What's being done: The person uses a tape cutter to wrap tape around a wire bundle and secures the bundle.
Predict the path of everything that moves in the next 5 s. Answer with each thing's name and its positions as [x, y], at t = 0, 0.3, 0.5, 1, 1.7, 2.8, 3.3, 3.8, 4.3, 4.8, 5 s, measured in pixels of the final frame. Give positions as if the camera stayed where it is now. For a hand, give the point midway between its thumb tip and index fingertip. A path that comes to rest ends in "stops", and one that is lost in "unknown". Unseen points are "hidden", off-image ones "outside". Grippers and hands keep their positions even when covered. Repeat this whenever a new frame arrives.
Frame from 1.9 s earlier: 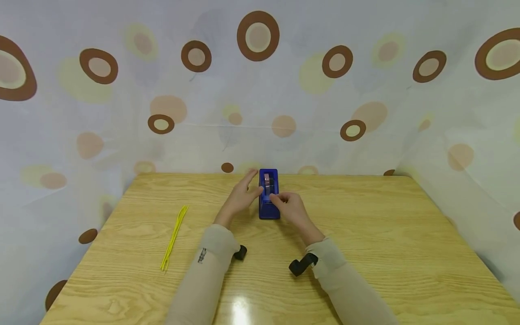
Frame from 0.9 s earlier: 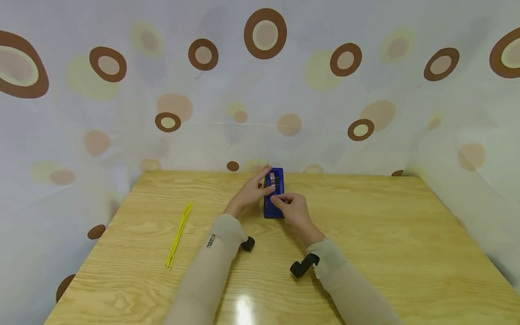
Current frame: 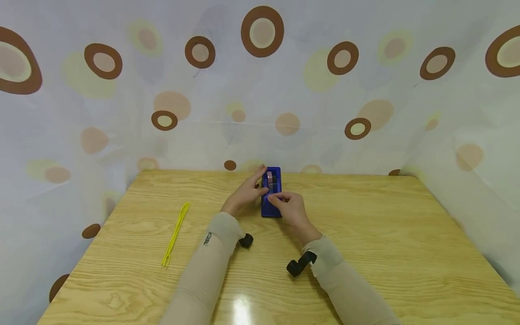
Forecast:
clear tape strip: [271, 190] [270, 189] [271, 189] [271, 189] [273, 190] [273, 194] [274, 197] [274, 200] [275, 202] stops
right hand: [275, 194] [274, 195] [275, 195] [275, 195] [279, 197] [279, 207] [279, 212] [279, 215] [281, 221] [281, 226] [280, 227]

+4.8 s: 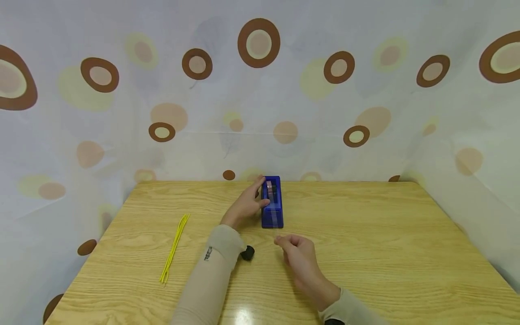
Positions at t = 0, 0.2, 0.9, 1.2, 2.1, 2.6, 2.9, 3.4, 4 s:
left hand: [273, 187] [273, 187] [273, 187] [273, 187] [267, 190] [259, 194] [254, 192] [243, 195] [230, 199]

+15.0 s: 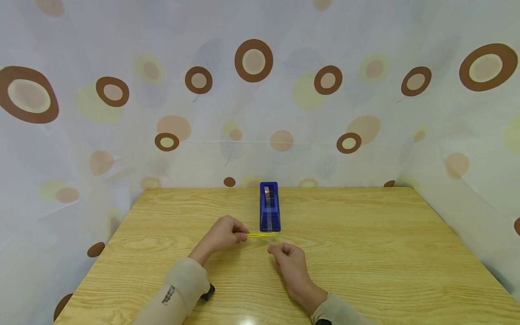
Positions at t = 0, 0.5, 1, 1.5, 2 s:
yellow wire bundle: [241, 236] [249, 235] [257, 234] [263, 235] [263, 235]
left hand: [254, 233] [260, 233] [267, 232] [273, 233] [272, 234]

